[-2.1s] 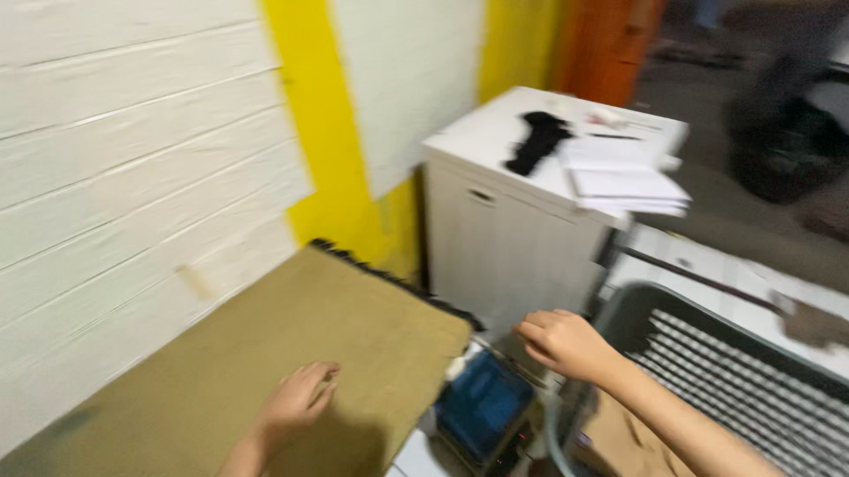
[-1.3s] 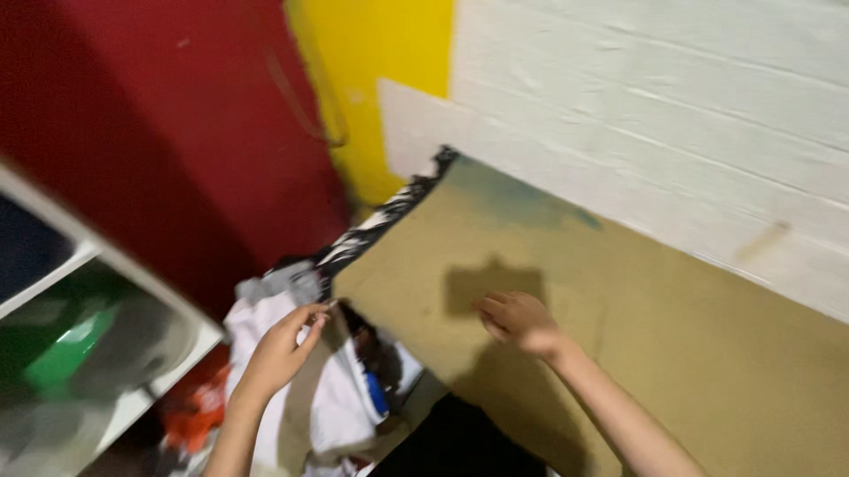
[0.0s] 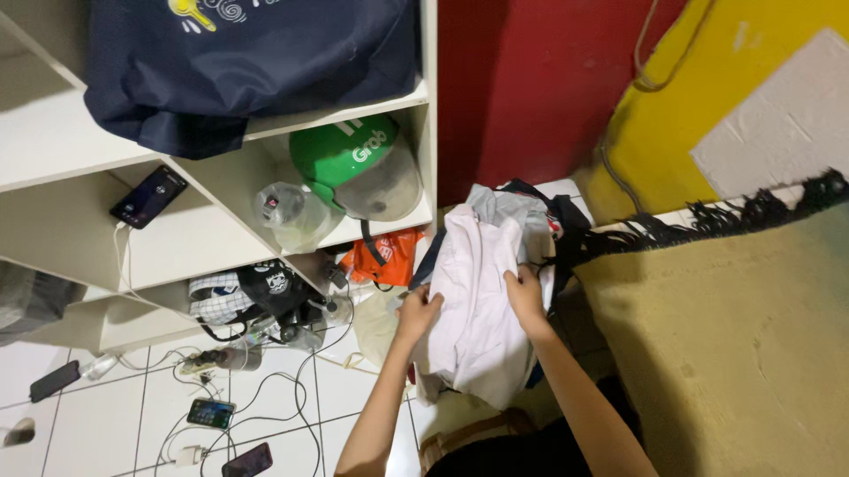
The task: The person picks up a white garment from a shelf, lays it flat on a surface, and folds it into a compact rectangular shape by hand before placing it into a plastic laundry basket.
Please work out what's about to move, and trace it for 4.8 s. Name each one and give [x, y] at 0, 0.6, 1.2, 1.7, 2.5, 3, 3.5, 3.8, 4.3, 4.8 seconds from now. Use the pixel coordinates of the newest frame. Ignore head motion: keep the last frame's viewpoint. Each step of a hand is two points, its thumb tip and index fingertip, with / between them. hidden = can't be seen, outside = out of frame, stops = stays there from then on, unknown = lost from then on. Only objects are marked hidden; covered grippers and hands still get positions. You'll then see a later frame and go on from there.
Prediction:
white shorts: [475, 305] [550, 300] outside outside outside outside outside outside outside outside
left hand: [441, 296]/[433, 288] [488, 285]/[512, 245] outside outside/[814, 433] outside/[831, 422] outside outside outside [837, 395]/[809, 365] [817, 360]/[778, 327]
right hand: [504, 270]/[510, 276] [641, 283]/[623, 277] outside outside outside outside outside outside outside outside

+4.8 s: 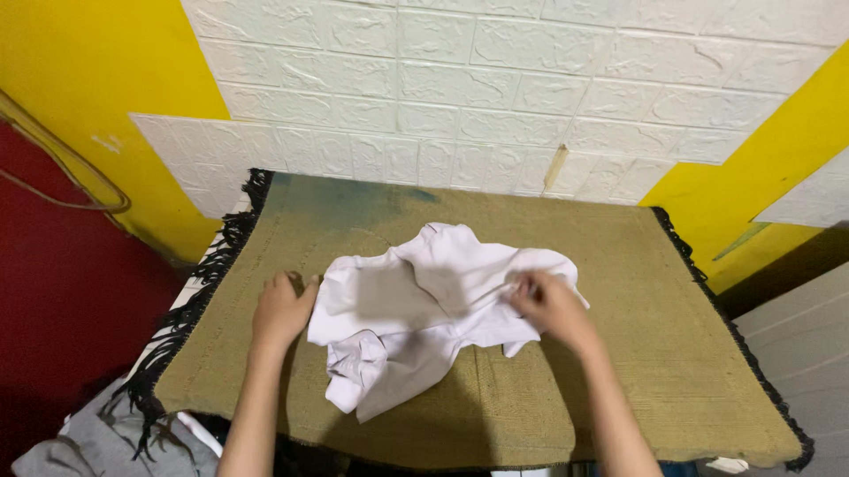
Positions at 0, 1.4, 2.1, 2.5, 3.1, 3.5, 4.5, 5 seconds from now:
white shorts: [431, 305] [427, 294] [437, 335] [438, 320] [436, 302] stops
left hand: [319, 280]/[298, 281] [338, 294]/[335, 296] [367, 253]/[362, 263] [373, 229]/[349, 222] [367, 226]/[357, 219] [365, 249]/[358, 231] [488, 320]/[496, 307] [497, 320]/[485, 317]
right hand: [509, 303]/[515, 288] [463, 325]/[468, 318] [554, 275]/[567, 287] [553, 241]/[559, 239] [534, 234]/[540, 234] [541, 244]/[545, 238] [551, 295]/[559, 304] [563, 300]/[569, 304]

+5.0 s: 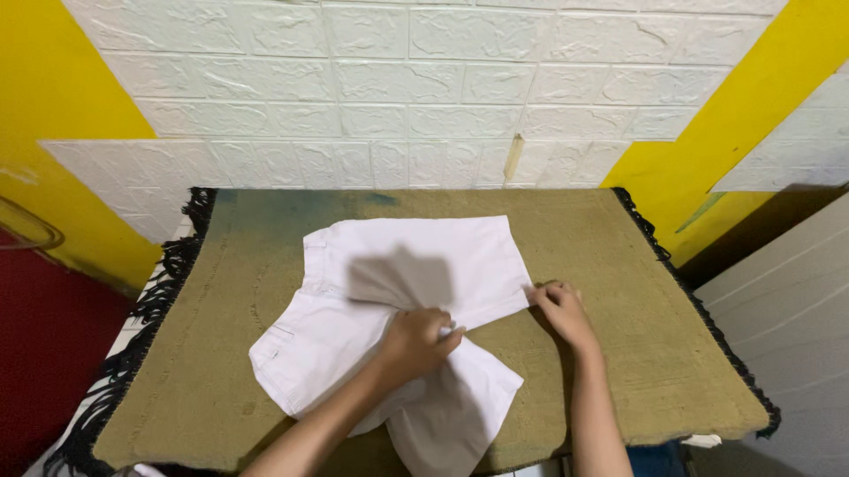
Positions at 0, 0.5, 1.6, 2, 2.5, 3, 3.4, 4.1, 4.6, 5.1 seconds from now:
left hand: [459, 333]/[448, 329] [447, 342]/[451, 322] [323, 300]/[297, 305] [306, 303]/[295, 306] [301, 316]/[292, 314] [396, 288]/[405, 274] [335, 273]/[332, 249] [388, 271]/[375, 242] [388, 270]/[375, 243] [380, 266]/[372, 242]
right hand: [530, 297]/[538, 299] [525, 296]/[540, 295] [530, 284]/[541, 287] [536, 283]/[545, 286] [533, 290]/[546, 292] [428, 291]/[416, 272] [516, 274]/[520, 254] [461, 240]/[468, 220] [400, 276]/[390, 254] [440, 245]/[446, 222]

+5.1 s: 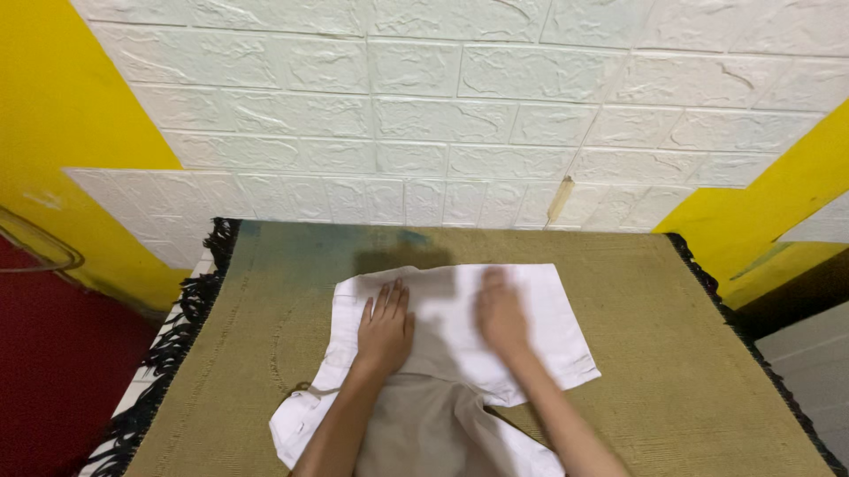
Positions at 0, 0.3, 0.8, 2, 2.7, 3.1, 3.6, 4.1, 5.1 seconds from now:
white shorts: [431, 371] [432, 373] [439, 372] [425, 329] [447, 336] [454, 344] [458, 355] [464, 361] [460, 370]
left hand: [412, 313]/[404, 285] [408, 313]/[404, 286] [362, 311]/[341, 296] [332, 278]/[303, 285] [323, 347]/[302, 342] [338, 391]/[317, 385] [339, 400]/[320, 386] [340, 404]/[317, 388] [381, 376]/[389, 355]
right hand: [479, 295]/[488, 269] [456, 335]/[451, 306] [581, 333]/[588, 320] [538, 306]/[553, 302] [576, 349]/[576, 345] [601, 378]/[615, 389] outside/[603, 468] outside/[619, 464] [365, 377]/[364, 348]

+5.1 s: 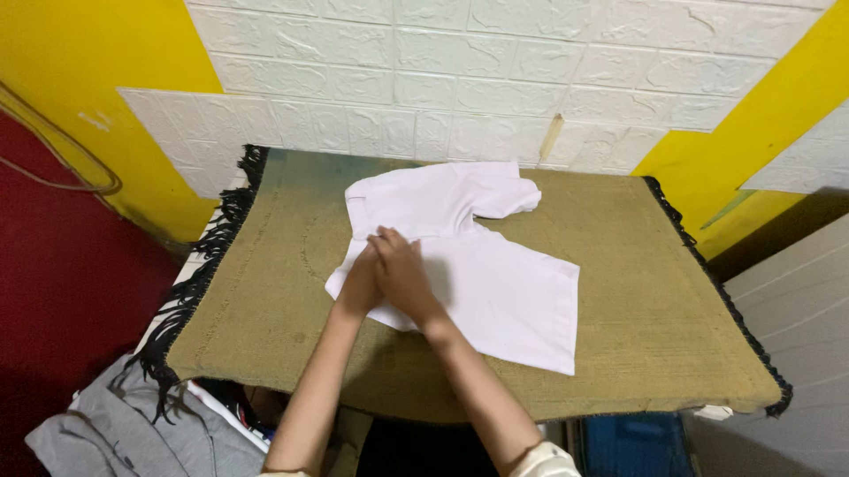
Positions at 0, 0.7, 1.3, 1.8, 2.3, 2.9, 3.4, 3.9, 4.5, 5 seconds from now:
white shorts: [454, 258] [451, 254] [448, 255] [443, 256] [449, 256] [446, 253] [435, 258] [465, 145] [432, 193] [425, 204]
left hand: [389, 265]/[395, 250] [392, 278]/[386, 247] [382, 277]/[380, 249] [384, 277]/[382, 248] [387, 278]/[381, 249] [376, 256]/[361, 240] [373, 222]/[369, 223] [387, 111]/[384, 111] [351, 208]/[345, 208] [343, 192]/[336, 189]
right hand: [378, 257]/[376, 238] [543, 310]/[554, 289] [489, 280]/[493, 257] [442, 261]/[465, 226] [514, 280]/[527, 254] [504, 245]/[508, 236] [469, 214]/[470, 218] [524, 114]/[519, 116] [476, 251]/[482, 255] [487, 202]/[494, 188]

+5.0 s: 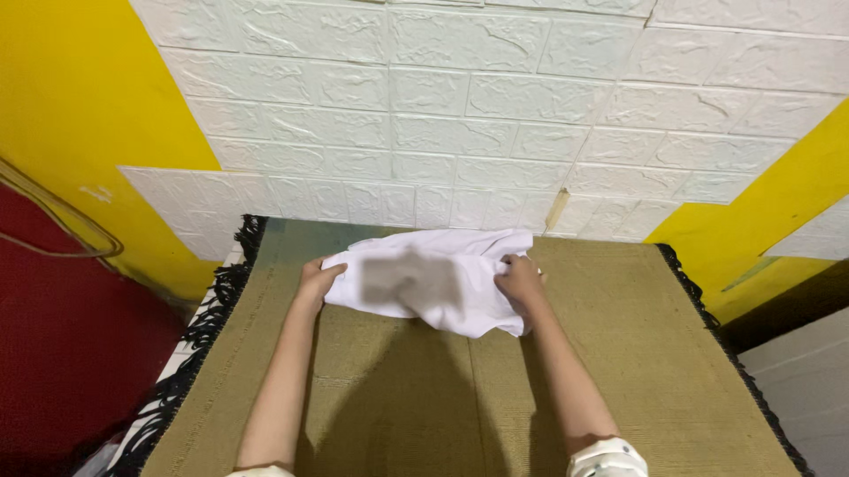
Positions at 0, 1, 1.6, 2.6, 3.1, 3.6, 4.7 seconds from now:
white shorts: [431, 278] [439, 344] [457, 346] [468, 348] [467, 341] [458, 338] [459, 349]
left hand: [346, 265]/[339, 260] [310, 376]/[325, 367] [342, 372]/[353, 371] [506, 320]/[493, 305] [464, 328]/[461, 301] [343, 378]/[327, 379] [365, 422]/[359, 401]
right hand: [497, 277]/[504, 261] [540, 380]/[551, 370] [573, 363]/[581, 349] [578, 355]/[590, 345] [587, 346]/[598, 336] [591, 340]/[591, 333] [604, 454]/[598, 444]

